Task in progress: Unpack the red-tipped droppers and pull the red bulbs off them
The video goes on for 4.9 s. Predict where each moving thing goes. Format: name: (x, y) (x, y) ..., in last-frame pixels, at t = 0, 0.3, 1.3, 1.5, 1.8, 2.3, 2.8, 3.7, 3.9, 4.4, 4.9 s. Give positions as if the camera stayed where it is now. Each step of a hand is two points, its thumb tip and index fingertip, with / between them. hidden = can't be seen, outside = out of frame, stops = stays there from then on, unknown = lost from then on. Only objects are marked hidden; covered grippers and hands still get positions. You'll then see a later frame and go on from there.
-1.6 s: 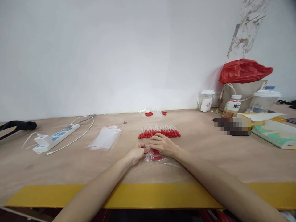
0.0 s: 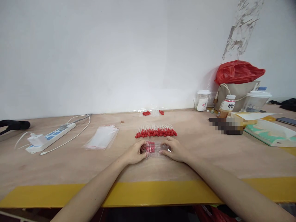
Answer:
bunch of red-tipped droppers: (147, 147) (145, 147) (118, 126) (128, 126) (134, 128) (136, 133) stops
small bunch of red-tipped droppers: hidden hidden (152, 146) (152, 146) (152, 146) (152, 146) (152, 146) (150, 147) (150, 147) (143, 148) (135, 148)
left hand: (148, 153)/(149, 148) (146, 151)/(147, 146) (122, 129)/(119, 127) (130, 128)/(129, 126) (137, 130)/(136, 129) (133, 130)/(135, 132) (132, 130)/(132, 130) (150, 150)/(151, 148) (151, 152)/(152, 147) (143, 151)/(146, 149) (137, 150)/(136, 148)

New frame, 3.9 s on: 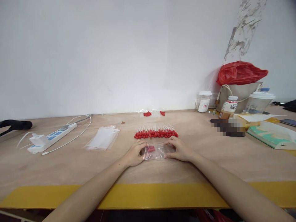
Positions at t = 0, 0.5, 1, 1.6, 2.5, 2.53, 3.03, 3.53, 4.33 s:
clear zip bag: (156, 151) (156, 152) (156, 153) (156, 153) (156, 152) (156, 152) (150, 155) (97, 144) (95, 147)
small bunch of red-tipped droppers: (151, 149) (144, 149) (136, 149) (133, 123) (137, 134) (137, 134) (137, 134) (137, 134) hidden
left hand: (152, 153)/(152, 149) (144, 152)/(147, 151) (138, 151)/(137, 149) (133, 125)/(133, 123) (149, 152)/(154, 147) (150, 156)/(155, 149) (146, 154)/(143, 147) (105, 122)/(104, 130) (150, 137)/(151, 129)
right hand: (165, 158)/(163, 146) (166, 158)/(164, 147) (166, 158)/(164, 147) (166, 158)/(164, 147) (165, 159)/(162, 149) (164, 159)/(161, 149) (163, 161)/(158, 150) (165, 152)/(161, 149) (167, 140)/(170, 125)

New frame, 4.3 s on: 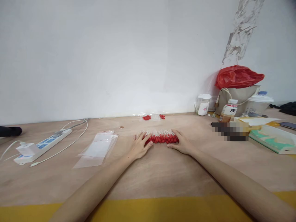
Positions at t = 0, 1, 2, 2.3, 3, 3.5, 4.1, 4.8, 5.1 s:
red dropper bulb: hidden (144, 134) (149, 151) (149, 152) (134, 148) (132, 147) hidden hidden hidden
red dropper bulb: hidden hidden hidden hidden hidden hidden hidden (145, 131) (149, 149)
clear dropper tube: hidden hidden (154, 151) (154, 152) (158, 146) (159, 148) (160, 150) (162, 152) (162, 152)
left hand: (151, 143)/(152, 134) (144, 132)/(147, 131) (150, 152)/(151, 153) (149, 153)/(149, 156) (138, 147)/(139, 147) (137, 148)/(135, 147) (137, 144)/(136, 141) (142, 136)/(146, 133) (142, 152)/(147, 151)
right hand: (169, 145)/(171, 130) (167, 140)/(168, 133) (156, 151)/(155, 152) (157, 152)/(157, 155) (163, 146)/(159, 145) (159, 150)/(159, 151) (157, 153)/(158, 145) (166, 146)/(163, 142) (161, 152)/(156, 142)

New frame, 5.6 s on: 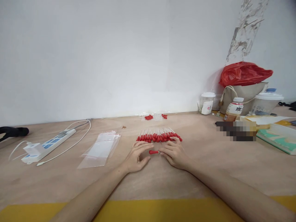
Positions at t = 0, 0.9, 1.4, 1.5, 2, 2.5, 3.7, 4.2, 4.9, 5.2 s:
red dropper bulb: (153, 152) (154, 157) (129, 139) (127, 140) (131, 145) hidden hidden hidden (135, 146) (135, 146)
red dropper bulb: hidden hidden hidden hidden hidden hidden (152, 151) (154, 154) (156, 157) (156, 157)
clear dropper tube: (160, 152) (160, 157) (166, 145) (167, 145) (163, 148) hidden (162, 154) stops
clear dropper tube: hidden hidden hidden hidden hidden hidden (161, 149) (161, 154) (161, 157) (162, 157)
left hand: (150, 156)/(154, 147) (152, 157)/(152, 159) (129, 141)/(132, 137) (128, 142)/(129, 138) (134, 145)/(135, 145) (139, 143)/(139, 142) (149, 154)/(150, 154) (156, 157)/(157, 151) (155, 156)/(153, 160) (154, 157)/(153, 161)
right hand: (162, 153)/(158, 151) (165, 155)/(164, 158) (171, 145)/(167, 144) (171, 146)/(169, 146) (164, 154)/(162, 150) (165, 154)/(165, 142) (166, 153)/(163, 142) (163, 154)/(160, 153) (164, 156)/(163, 159) (166, 157)/(165, 160)

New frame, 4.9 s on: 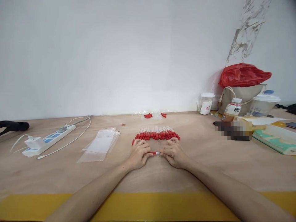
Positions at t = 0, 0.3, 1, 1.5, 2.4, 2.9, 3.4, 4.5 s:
red dropper bulb: (154, 154) (154, 154) (125, 140) (127, 141) (129, 142) stops
red dropper bulb: hidden hidden hidden hidden (140, 130) (151, 147) (150, 148) (122, 136)
clear dropper tube: (159, 154) (159, 154) (163, 142) (160, 145) (159, 150) hidden hidden hidden
left hand: (153, 153)/(151, 156) (152, 154)/(151, 157) (128, 140)/(125, 139) (133, 139)/(133, 140) (140, 132)/(138, 133) (148, 149)/(148, 150) (149, 149)/(152, 147) (123, 137)/(122, 135)
right hand: (162, 153)/(161, 156) (164, 154)/(163, 157) (167, 143)/(166, 145) (159, 154)/(160, 146) (164, 146)/(163, 141) (162, 148)/(158, 143) (159, 148)/(158, 148) (158, 142)/(157, 144)

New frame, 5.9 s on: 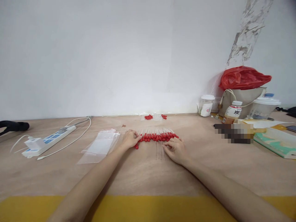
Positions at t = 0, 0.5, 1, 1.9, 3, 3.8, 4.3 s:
red dropper bulb: (140, 137) (145, 146) (149, 151) (138, 145) hidden hidden hidden
clear dropper tube: hidden (154, 144) (157, 151) (162, 147) (154, 148) (155, 151) (155, 151)
left hand: (142, 136)/(138, 138) (141, 146)/(142, 147) (147, 153)/(149, 148) (136, 146)/(140, 146) (138, 146)/(134, 139) (132, 142)/(132, 140) (140, 136)/(137, 136)
right hand: (165, 146)/(165, 148) (160, 151)/(158, 138) (158, 152)/(155, 150) (168, 148)/(167, 149) (148, 156)/(154, 152) (163, 146)/(164, 145) (167, 145)/(167, 146)

